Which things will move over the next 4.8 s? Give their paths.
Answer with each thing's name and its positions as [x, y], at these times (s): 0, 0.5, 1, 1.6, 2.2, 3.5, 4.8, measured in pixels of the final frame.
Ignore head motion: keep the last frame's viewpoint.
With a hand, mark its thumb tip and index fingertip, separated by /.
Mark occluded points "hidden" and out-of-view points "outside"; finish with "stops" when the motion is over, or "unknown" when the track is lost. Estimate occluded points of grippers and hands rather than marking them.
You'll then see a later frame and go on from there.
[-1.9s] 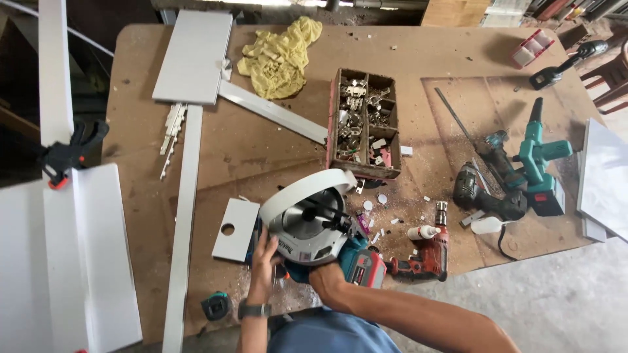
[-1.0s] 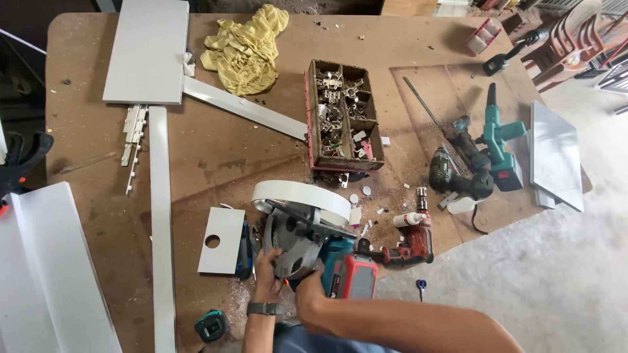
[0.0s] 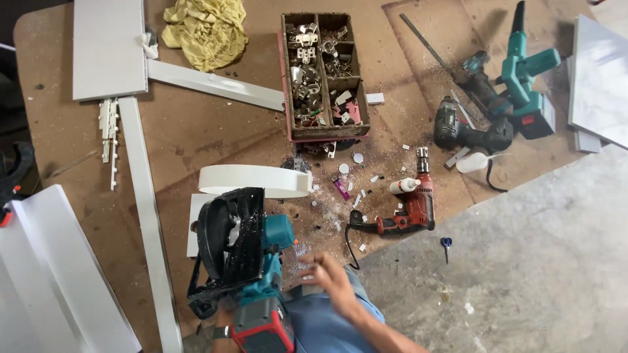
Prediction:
teal cordless circular saw with red battery: [247, 267] [257, 269] [254, 270] [246, 275] [246, 271] [234, 270] [280, 261]
left hand: [251, 280]/[260, 268] [238, 293]/[245, 280] [195, 302]/[213, 292] [247, 307]/[215, 287] [245, 286]/[207, 272] [238, 279]/[199, 265] [289, 279]/[267, 256]
right hand: [315, 280]/[304, 269] [286, 244]/[292, 259] [283, 251]/[292, 253] [284, 278]/[243, 256] [272, 267]/[245, 244] [243, 256]/[231, 244] [315, 240]/[283, 222]

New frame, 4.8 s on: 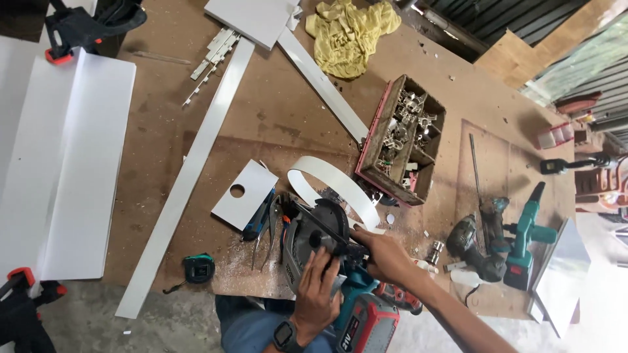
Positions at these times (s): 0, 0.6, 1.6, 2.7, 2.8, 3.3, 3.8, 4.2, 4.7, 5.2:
teal cordless circular saw with red battery: [334, 265] [339, 276] [335, 271] [343, 286] [342, 287] [347, 289] [349, 290] [344, 286] [351, 280] [344, 282]
left hand: [335, 286]/[334, 256] [337, 301]/[345, 289] [337, 310]/[344, 295] [324, 302]/[319, 300] [340, 305]/[332, 303] [323, 305]/[321, 302] [299, 306]/[298, 299] [296, 311]/[294, 306] [307, 317]/[307, 325] [306, 321]/[307, 332]
right hand: [373, 264]/[349, 231] [384, 271]/[362, 239] [376, 288]/[366, 244] [394, 293]/[376, 256] [391, 293]/[376, 255] [392, 291]/[377, 254] [390, 287]/[383, 256] [384, 280]/[385, 255] [385, 277]/[390, 252] [385, 285]/[382, 259]

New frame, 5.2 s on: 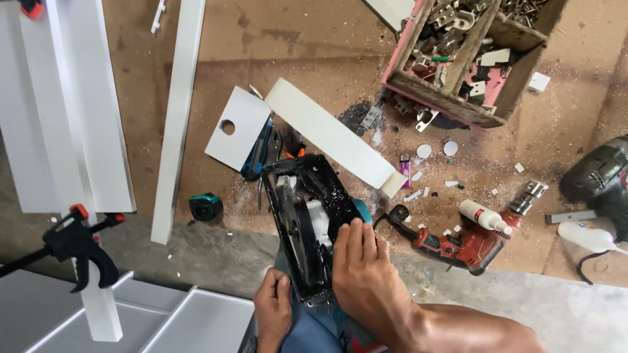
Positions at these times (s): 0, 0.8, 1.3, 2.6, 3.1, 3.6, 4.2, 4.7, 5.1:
teal cordless circular saw with red battery: [316, 243] [310, 239] [305, 240] [316, 250] [313, 242] [317, 237] [307, 242] [297, 244] [296, 239]
left hand: [283, 275]/[285, 285] [288, 281]/[287, 298] [291, 281]/[290, 296] [261, 217]/[262, 219] [263, 220]/[267, 214] [268, 216]/[272, 211] [268, 224]/[282, 215] [257, 220]/[281, 215] [256, 217]/[283, 213]
right hand: [347, 260]/[350, 225] [339, 251]/[337, 216] [348, 250]/[336, 215] [358, 248]/[351, 222] [356, 243]/[348, 218] [363, 243]/[344, 204] [335, 244]/[326, 211] [326, 245]/[318, 212] [332, 249]/[307, 207]

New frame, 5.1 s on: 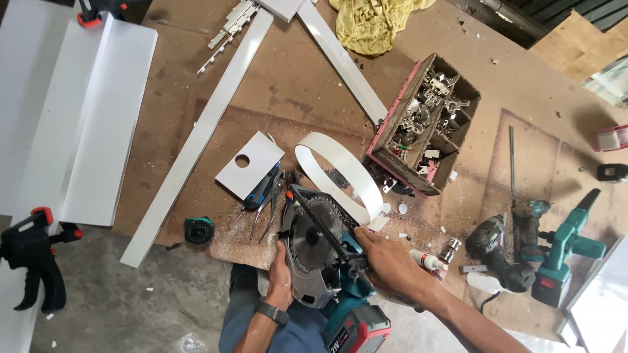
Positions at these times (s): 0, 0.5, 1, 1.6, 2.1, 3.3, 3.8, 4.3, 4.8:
teal cordless circular saw with red battery: [326, 260] [327, 262] [322, 269] [322, 269] [319, 268] [314, 269] [314, 265] [318, 262] [317, 255]
left hand: [279, 242]/[297, 244] [283, 238]/[299, 244] [282, 244]/[301, 247] [286, 251]/[301, 256] [286, 250]/[303, 254] [288, 276]/[296, 273] [279, 261]/[289, 265] [280, 258]/[287, 264] [280, 258]/[286, 262]
right hand: [373, 262]/[359, 227] [374, 261]/[358, 236] [368, 278]/[361, 234] [364, 272]/[349, 236] [362, 273]/[346, 233] [350, 274]/[350, 235] [323, 351]/[323, 339] [316, 336]/[331, 329] [304, 350]/[316, 338]

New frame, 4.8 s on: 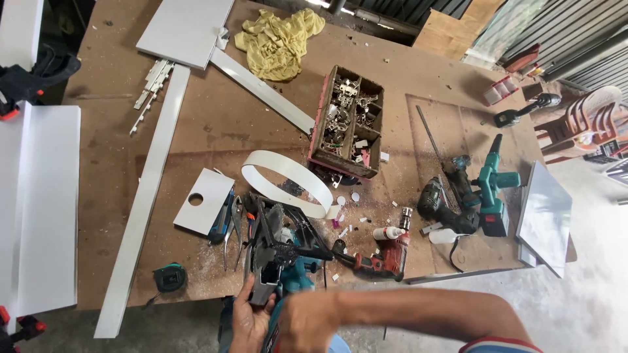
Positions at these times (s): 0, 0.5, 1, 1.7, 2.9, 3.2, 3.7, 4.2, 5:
teal cordless circular saw with red battery: [285, 263] [281, 267] [282, 276] [280, 276] [282, 268] [281, 270] [280, 271] [287, 271] [279, 261]
left hand: [251, 279]/[258, 282] [247, 282]/[256, 285] [242, 287]/[253, 287] [239, 293]/[251, 292] [244, 278]/[256, 278] [243, 280]/[256, 279] [243, 281]/[253, 280] [249, 282]/[259, 281] [245, 275]/[257, 272]
right hand: [297, 345]/[304, 329] [297, 328]/[303, 315] [333, 300]/[343, 305] [314, 267]/[307, 259] [313, 253]/[313, 271] [311, 253]/[313, 268] [313, 254]/[316, 273] [315, 254]/[313, 270] [296, 303]/[288, 288]

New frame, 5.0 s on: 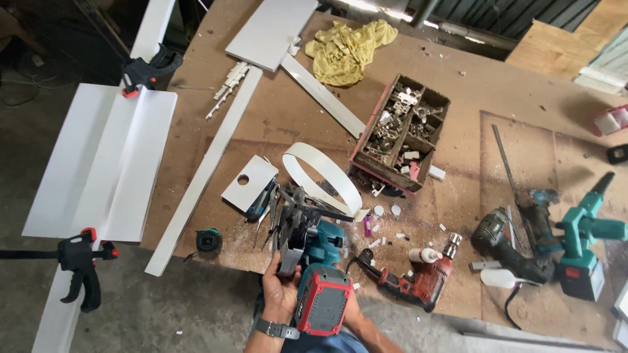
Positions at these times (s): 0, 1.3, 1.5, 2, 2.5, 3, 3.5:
teal cordless circular saw with red battery: [312, 253] [319, 269] [300, 282] outside outside outside outside
left hand: [276, 253]/[288, 254] [262, 277]/[271, 295] [228, 314]/[239, 319] outside outside outside outside
right hand: [320, 299]/[317, 283] outside/[304, 340] [322, 336]/[328, 317] outside outside outside outside

